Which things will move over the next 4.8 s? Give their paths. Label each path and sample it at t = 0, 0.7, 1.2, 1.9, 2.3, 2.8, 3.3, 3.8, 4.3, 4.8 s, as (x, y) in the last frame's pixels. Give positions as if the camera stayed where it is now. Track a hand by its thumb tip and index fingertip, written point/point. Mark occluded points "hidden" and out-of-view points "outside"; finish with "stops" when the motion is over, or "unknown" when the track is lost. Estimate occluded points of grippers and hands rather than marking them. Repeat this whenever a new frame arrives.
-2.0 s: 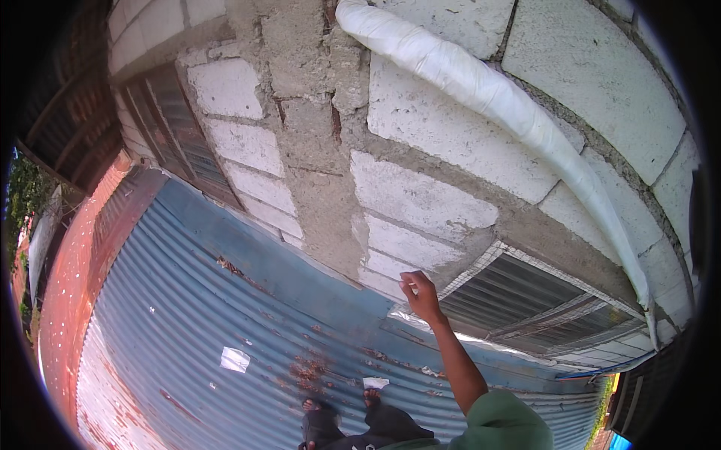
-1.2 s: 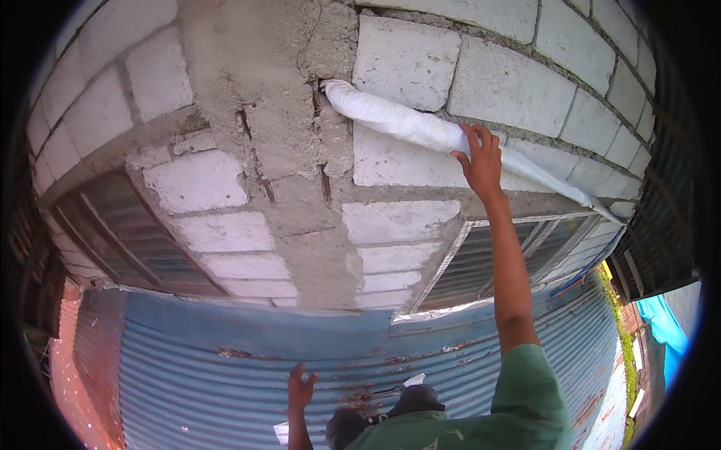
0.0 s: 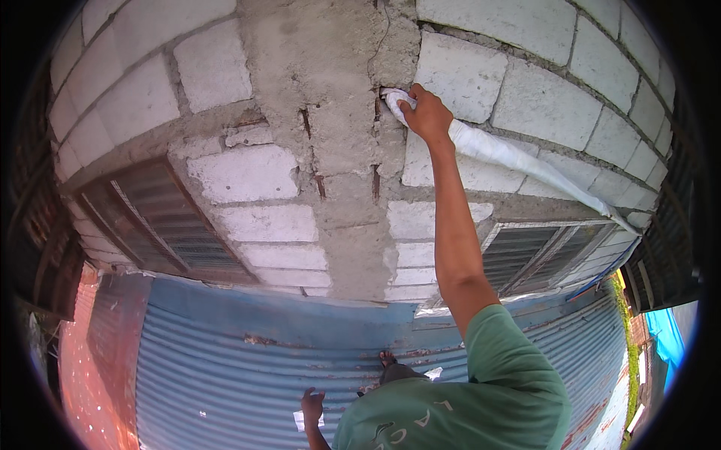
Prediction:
white wrapping tape piece: (397, 102) (403, 105) (408, 106) (396, 130) (428, 98) (414, 135) (430, 116) (409, 145) (417, 137) (425, 87)
left hand: (323, 392)/(314, 388) (322, 394)/(312, 389) (327, 400)/(317, 395) (394, 145)/(398, 141) (403, 125)/(403, 111) (421, 148)/(424, 147) (421, 136)/(419, 124) (434, 148)/(432, 143) (423, 149)/(419, 148) (378, 133)/(360, 116)
right hand: (401, 102)/(412, 98) (389, 106)/(390, 96) (444, 107)/(450, 108) (431, 113)/(439, 108) (438, 105)/(429, 92) (440, 121)/(454, 127) (451, 119)/(435, 101) (429, 109)/(438, 134) (424, 109)/(431, 126) (433, 106)/(432, 88)

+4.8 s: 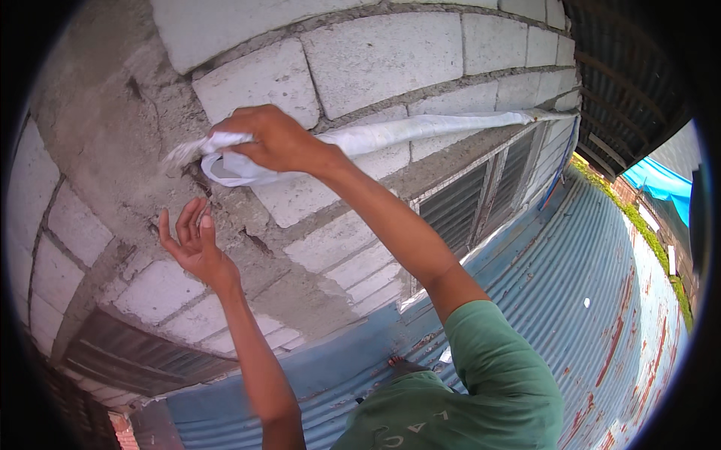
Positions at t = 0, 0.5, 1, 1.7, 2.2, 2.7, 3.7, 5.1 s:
white wrapping tape piece: (214, 144) (287, 101) (294, 167) (305, 102) (304, 180) (355, 151) (361, 212) (342, 380)
left hand: (204, 218)/(185, 208) (250, 186)/(261, 170) (286, 173)/(292, 161) (268, 209)/(261, 191) (285, 191)/(284, 183) (306, 218)/(300, 198) (334, 225)/(320, 206) (304, 314)/(289, 312)
right hand: (230, 158)/(218, 142) (298, 102)/(281, 93) (261, 149)/(276, 152) (293, 116)/(291, 95) (272, 153)/(284, 145) (343, 160)/(316, 145) (340, 227)/(317, 204) (284, 186)/(290, 181)

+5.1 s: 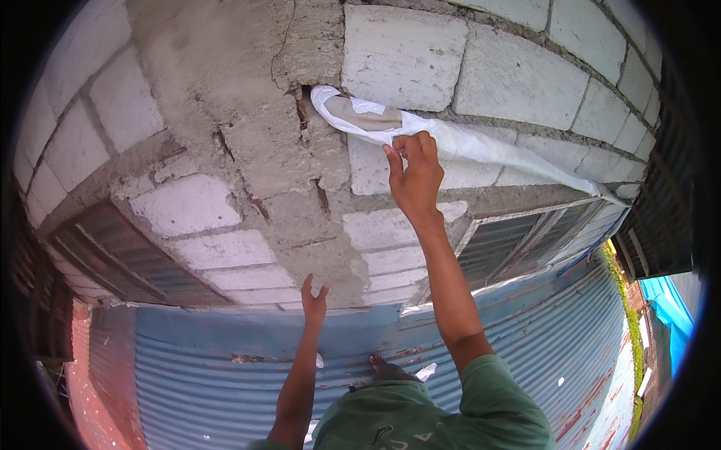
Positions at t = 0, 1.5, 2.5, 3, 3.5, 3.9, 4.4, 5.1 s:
long white wrapping tape strip: (419, 128) (423, 156) (444, 180) (431, 164) (466, 120) (447, 187) (460, 141) (466, 191)
left hand: (326, 284)/(310, 276) (397, 158)/(391, 150) (424, 187)/(422, 175) (442, 171)/(439, 146) (457, 122)/(453, 105) (441, 225)/(456, 207) (458, 128)/(449, 113) (455, 221)/(471, 213)
right hand: (386, 155)/(395, 153) (440, 127)/(445, 116) (427, 203)/(443, 182) (435, 154)/(440, 149) (464, 161)/(451, 128) (448, 210)/(448, 195) (449, 161)/(449, 145) (468, 216)/(473, 202)

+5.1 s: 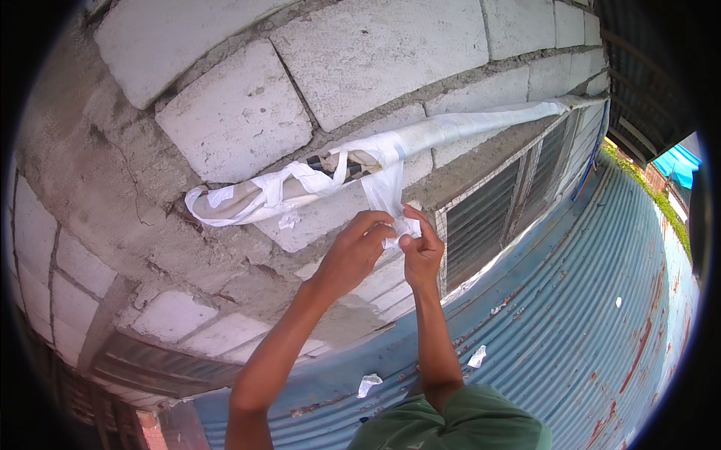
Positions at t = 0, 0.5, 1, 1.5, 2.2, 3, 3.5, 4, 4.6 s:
long white wrapping tape strip: (390, 202) (378, 150) (360, 129) (395, 190) (362, 224) (401, 254) (381, 259) (403, 269) (403, 269)
thin white wrapping tape strip: (276, 188) (276, 188) (276, 188) (276, 188) (276, 188) (276, 188) (295, 179) (289, 191) (300, 236)
left hand: (384, 246)/(396, 232) (372, 136)/(358, 132) (353, 131)/(338, 126) (391, 242)/(392, 225) (362, 268)/(350, 250) (282, 186)/(268, 169) (269, 171)/(264, 173) (313, 217)/(298, 209) (252, 218)/(234, 200)
right hand: (402, 230)/(409, 206) (385, 169)/(375, 169) (411, 164)/(370, 137) (404, 213)/(411, 188) (380, 166)/(393, 142) (385, 194)/(389, 192) (377, 151)/(389, 144) (324, 192)/(327, 180) (321, 269)/(315, 261)

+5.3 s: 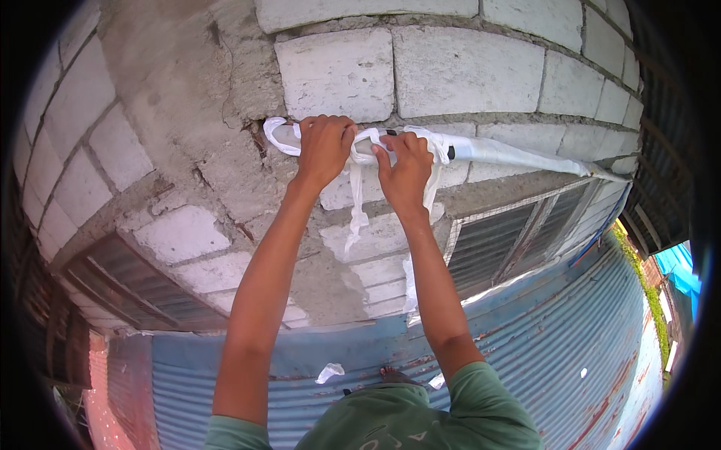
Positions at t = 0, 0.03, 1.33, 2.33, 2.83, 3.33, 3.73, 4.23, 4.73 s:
thin white wrapping tape strip: (357, 202) (357, 202) (389, 229) (425, 180) (370, 253) (397, 246) (409, 143) (394, 179) (360, 264)
left hand: (356, 128)/(351, 129) (355, 129)/(350, 128) (362, 143)/(353, 127) (362, 145)/(354, 126) (378, 154)/(373, 129) (423, 139)/(396, 141) (402, 132)/(408, 129) (401, 122)/(403, 121) (392, 152)/(403, 129)
right hand: (376, 147)/(383, 139) (376, 147)/(383, 141) (367, 304)/(374, 281) (446, 161)/(443, 162) (345, 349)/(348, 321) (340, 335)/(331, 317) (398, 192)/(408, 179) (363, 213)/(364, 196) (345, 360)/(342, 336)

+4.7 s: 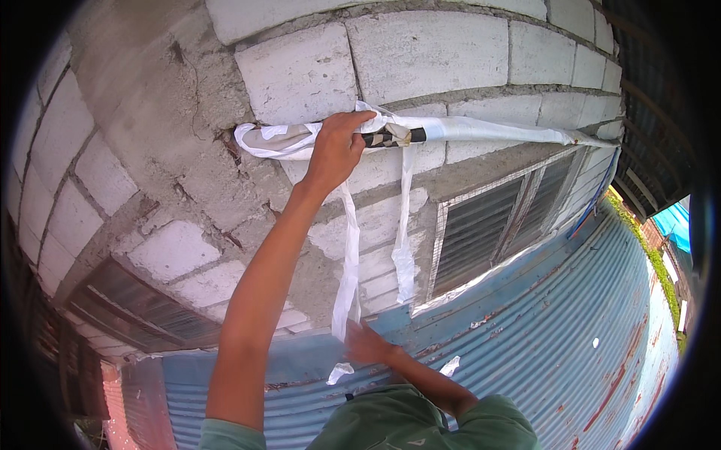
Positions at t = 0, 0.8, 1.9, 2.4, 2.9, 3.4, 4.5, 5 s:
thin white wrapping tape strip: (349, 259) (333, 270) (380, 220) stops
left hand: (361, 142)/(369, 118) (312, 209)/(303, 195) (374, 152)/(380, 124) (343, 162)/(343, 156) (339, 141)/(325, 131) (346, 132)/(334, 112) (329, 131)/(330, 120) (326, 122)/(324, 121)
right hand: (347, 357)/(341, 333) (321, 149)/(325, 143) (430, 178)/(436, 158) (416, 137)/(413, 129) (411, 122)/(416, 121) (408, 171)/(405, 170) (432, 125)/(425, 128) (433, 141)/(439, 138)

